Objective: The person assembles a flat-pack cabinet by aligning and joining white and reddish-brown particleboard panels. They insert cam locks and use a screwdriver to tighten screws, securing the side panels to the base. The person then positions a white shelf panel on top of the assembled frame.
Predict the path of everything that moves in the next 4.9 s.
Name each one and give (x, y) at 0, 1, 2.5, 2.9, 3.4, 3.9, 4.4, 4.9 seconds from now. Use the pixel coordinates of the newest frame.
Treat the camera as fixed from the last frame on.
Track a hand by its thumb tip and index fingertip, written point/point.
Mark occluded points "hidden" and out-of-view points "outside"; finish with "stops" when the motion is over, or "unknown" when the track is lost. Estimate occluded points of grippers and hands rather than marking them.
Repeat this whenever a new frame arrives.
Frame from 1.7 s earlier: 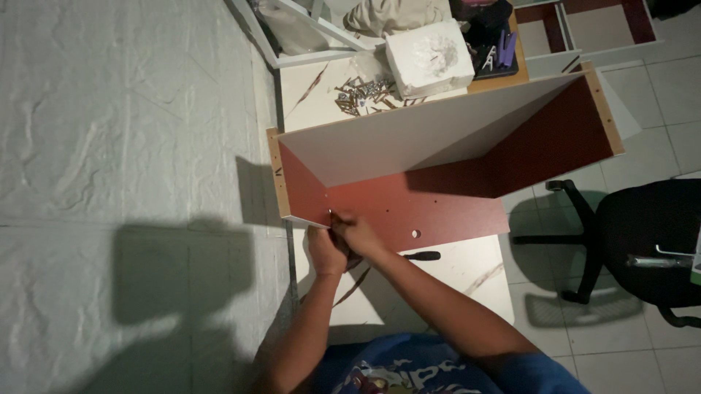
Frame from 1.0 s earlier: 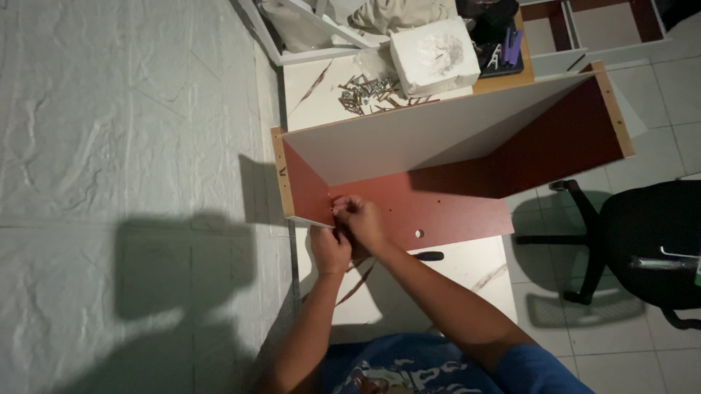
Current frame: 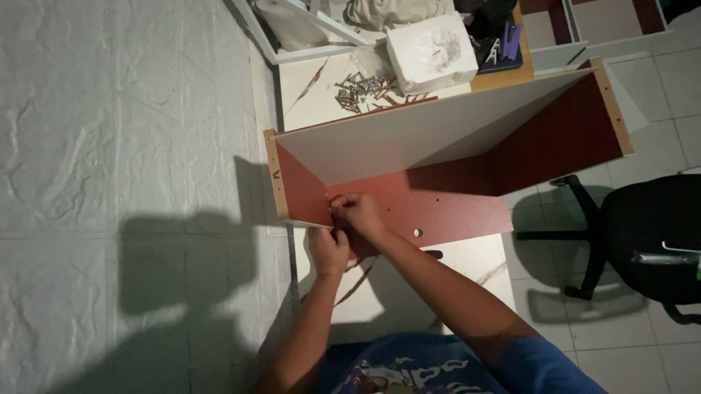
left hand: (340, 233)/(332, 234) (337, 230)/(331, 217) (337, 228)/(330, 214) (339, 221)/(330, 216) (339, 228)/(331, 218) (316, 218)/(328, 216) (339, 233)/(330, 223) (321, 220)/(331, 216)
right hand: (336, 207)/(334, 208) (339, 212)/(334, 209) (339, 214)/(333, 199) (342, 217)/(341, 201) (334, 211)/(335, 191) (341, 222)/(335, 205) (337, 208)/(334, 198) (341, 219)/(338, 204)

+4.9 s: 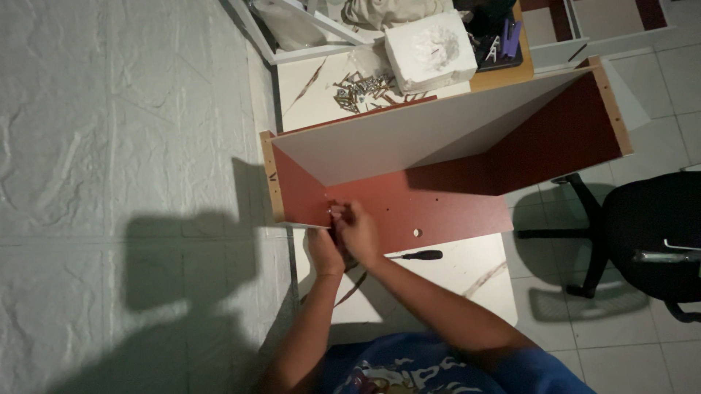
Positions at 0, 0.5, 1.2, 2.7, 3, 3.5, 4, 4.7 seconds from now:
black-handled screwdriver: (413, 255) (396, 240) (374, 219) (358, 210) (357, 210) (357, 205) (360, 206) (353, 196)
left hand: (321, 219)/(331, 216) (337, 228)/(330, 226) stops
right hand: (341, 219)/(338, 204) (403, 243)/(400, 220) (395, 217)/(390, 206) (374, 210)/(367, 196) (373, 209)/(365, 197) (370, 196)/(369, 194) (370, 192)/(369, 197) (361, 199)/(360, 187)

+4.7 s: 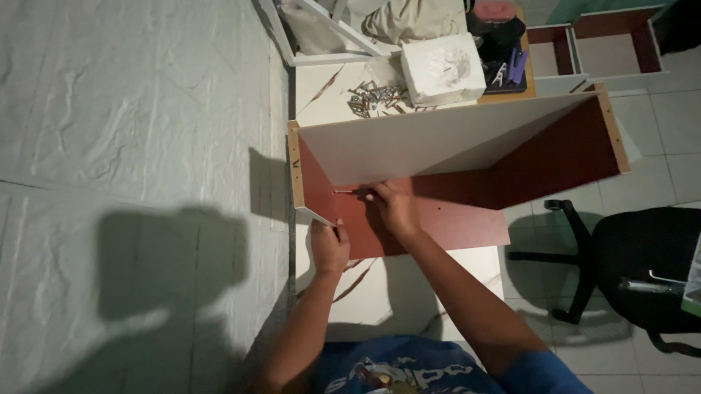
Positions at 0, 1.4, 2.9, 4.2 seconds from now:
black-handled screwdriver: (364, 192) (367, 190) (373, 206) (369, 207)
right hand: (369, 197)/(368, 185) (371, 186)/(371, 193) (378, 210)/(382, 200) (377, 205)/(376, 201)

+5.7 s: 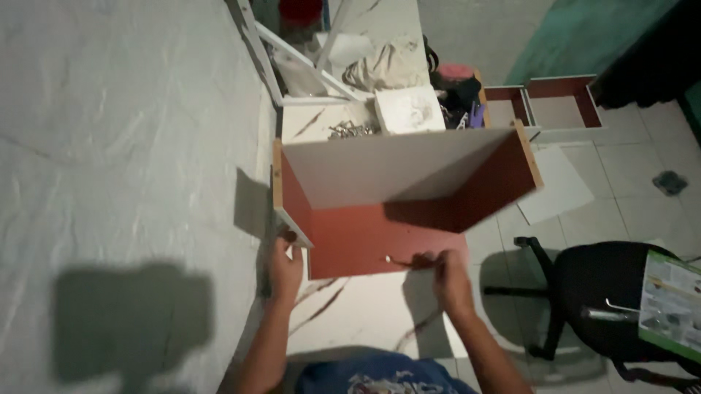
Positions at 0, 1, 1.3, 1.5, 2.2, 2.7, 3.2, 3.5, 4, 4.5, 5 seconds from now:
black-handled screwdriver: (419, 263) (385, 264) (383, 265) (382, 260) (385, 245) (415, 239) (485, 219) (505, 206) (582, 202) (533, 123) (514, 125)
white shelf panel with reddish-brown underside: hidden (346, 167) (343, 167) (343, 167) (339, 131) outside (498, 42) (435, 59) (379, 206) (393, 159) (393, 161)
left hand: (297, 243)/(291, 236) (324, 181)/(324, 136) (327, 186)/(320, 149) (325, 184)/(318, 155) (314, 127)/(309, 120) outside (424, 63)/(440, 41) (411, 98)/(425, 68) (213, 159)/(237, 143) (265, 144)/(260, 124) (265, 151)/(261, 133)
right hand: (440, 263)/(440, 261) (386, 269)/(391, 245) (385, 268)/(389, 246) (383, 264)/(386, 244) (387, 247)/(388, 236) (406, 230)/(408, 228) (492, 199)/(473, 203) (487, 212)/(467, 216) (530, 197)/(526, 164) (521, 121)/(520, 116) (512, 120)/(515, 118)

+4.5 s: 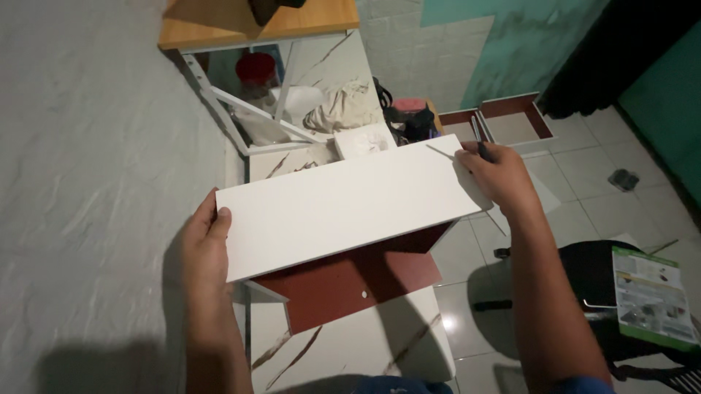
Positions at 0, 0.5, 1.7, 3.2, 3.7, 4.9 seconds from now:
white and reddish-brown cabinet frame: (356, 268) (356, 268) (356, 268) (356, 268) (356, 268) (357, 296)
black-handled screwdriver: (473, 154) (458, 157) (474, 133) (470, 130) (463, 129) (481, 182)
white shelf panel with reddish-brown underside: (348, 208) (350, 209) (360, 210) (357, 209) (352, 210) (359, 230)
left hand: (225, 210)/(220, 190) (227, 216)/(222, 199) (224, 227)/(223, 203) (227, 223)/(225, 204) (221, 224)/(220, 204) (203, 262)/(207, 261)
right hand: (462, 155)/(462, 149) (454, 155)/(458, 150) (460, 148)/(456, 134) (457, 142)/(456, 145) (447, 141)/(447, 147) (471, 194)/(463, 190)

